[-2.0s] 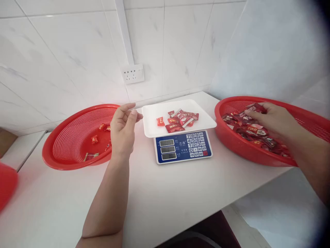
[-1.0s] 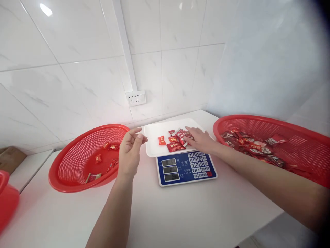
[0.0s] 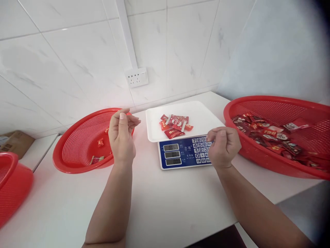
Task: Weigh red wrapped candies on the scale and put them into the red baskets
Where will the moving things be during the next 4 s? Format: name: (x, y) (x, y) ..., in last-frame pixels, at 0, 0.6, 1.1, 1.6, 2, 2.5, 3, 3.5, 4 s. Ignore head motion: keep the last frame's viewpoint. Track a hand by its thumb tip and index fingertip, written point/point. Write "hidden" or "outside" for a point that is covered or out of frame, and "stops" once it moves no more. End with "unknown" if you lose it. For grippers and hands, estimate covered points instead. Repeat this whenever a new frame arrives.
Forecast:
red plastic basket: (90, 141) (104, 133) outside stops
red plastic basket: (13, 187) (13, 187) (33, 204) (49, 218) (56, 224) (88, 171) (111, 134) stops
red wrapped candies: (178, 123) (178, 123) (178, 123) (178, 123) (178, 123) (178, 123) (178, 123) (178, 122) (176, 107)
left hand: (122, 114)/(130, 112) (127, 150)/(126, 140) unknown
right hand: (221, 131)/(213, 133) (219, 138)/(209, 139) (214, 137)/(204, 138) (205, 137)/(196, 139) (202, 137)/(193, 139) (202, 136)/(193, 138) (204, 135)/(196, 137) stops

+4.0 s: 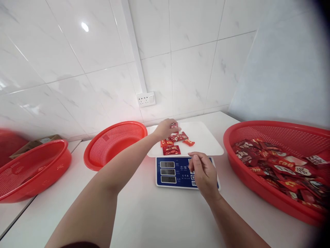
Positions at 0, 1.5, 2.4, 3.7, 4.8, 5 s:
red wrapped candies: (174, 127) (133, 147) stops
handful of red wrapped candies: (171, 149) (171, 149) (175, 147) (112, 160) hidden hidden
pair of red wrapped candies: (185, 139) (185, 139) (185, 139) (184, 135) (115, 147) (115, 147)
left hand: (178, 128)/(176, 126) (142, 130)/(142, 128) (181, 152)/(182, 144) (187, 145)/(185, 131) (144, 149)/(142, 140) unknown
right hand: (194, 155)/(187, 156) (190, 155)/(185, 152) (191, 155)/(186, 152) (188, 156)/(184, 153) (193, 156)/(187, 152) (232, 151)/(223, 142)

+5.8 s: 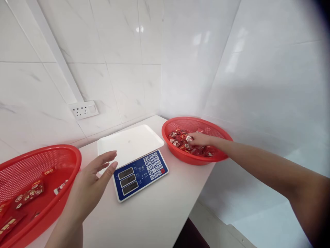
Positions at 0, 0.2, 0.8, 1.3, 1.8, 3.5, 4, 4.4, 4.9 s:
handful of red wrapped candies: hidden (193, 127) (139, 140) (134, 139) (131, 145) (127, 152) stops
bunch of red candy packets: hidden hidden hidden hidden hidden hidden (191, 142) (191, 131) (147, 139)
left hand: (117, 163)/(115, 154) (112, 159)/(113, 154) (79, 155)/(82, 150) (76, 155)/(79, 149) (77, 155)/(81, 150) (95, 153)/(95, 150) (96, 153)/(95, 151) (96, 155)/(96, 151) (90, 157)/(93, 151)

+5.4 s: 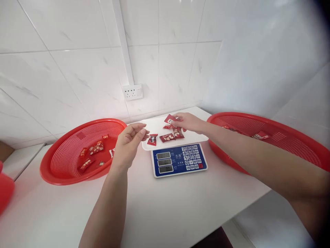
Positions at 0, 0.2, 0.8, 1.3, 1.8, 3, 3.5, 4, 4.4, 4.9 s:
bunch of red candy packets: (173, 124) (173, 131) (170, 130) stops
handful of red candy packets: hidden hidden hidden hidden (264, 133) (227, 133) (219, 133) (231, 128) (223, 117) (177, 132)
left hand: (145, 129)/(146, 125) (144, 129)/(145, 125) (148, 130)/(148, 126) (154, 131)/(150, 129) (155, 132)/(150, 130) (155, 131)/(150, 129) (155, 132)/(151, 129) (155, 132)/(151, 129) (156, 133)/(154, 130) (150, 131)/(150, 128)
right hand: (170, 123)/(169, 121) (170, 126)/(169, 121) (232, 142)/(227, 131) unknown

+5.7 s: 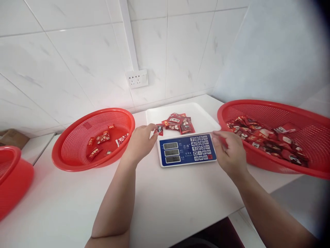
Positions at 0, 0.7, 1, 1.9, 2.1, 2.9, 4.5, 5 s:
red plastic basket: (13, 179) (13, 179) (13, 179) (13, 179) (13, 179) (13, 179) (13, 179) (10, 213)
red plastic basket: (94, 140) (94, 140) (94, 140) (94, 140) (94, 140) (94, 140) (97, 132) (28, 153)
left hand: (157, 131)/(158, 129) (160, 131)/(162, 133) (157, 126)/(157, 125) (159, 133)/(161, 131) (158, 133)/(160, 131) (171, 134)/(168, 130) (111, 149)/(115, 137) unknown
right hand: (214, 139)/(211, 133) (185, 122)/(180, 121) (168, 125)/(167, 127) (227, 110)/(223, 105) (197, 111)/(194, 105) (186, 116)/(182, 116) (192, 116)/(186, 107) (194, 118)/(187, 109)

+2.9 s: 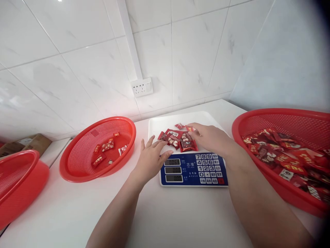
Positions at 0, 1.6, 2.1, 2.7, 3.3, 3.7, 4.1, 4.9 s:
red plastic basket: (21, 186) (21, 186) (14, 218) outside (28, 244) (68, 207) (92, 185) (99, 174)
red plastic basket: (98, 149) (91, 148) (21, 173) stops
handful of red candy packets: (187, 141) (187, 141) (187, 141) (187, 141) (187, 141) (187, 141) (186, 142) (193, 138)
left hand: (171, 151)/(169, 145) (109, 161)/(115, 148) unknown
right hand: (190, 130)/(186, 128) (195, 132)/(189, 120) (196, 136)/(191, 123) (196, 138)/(188, 126) (198, 137)/(189, 124) (192, 138)/(183, 131) (187, 146)/(179, 146) (183, 137)/(177, 124)

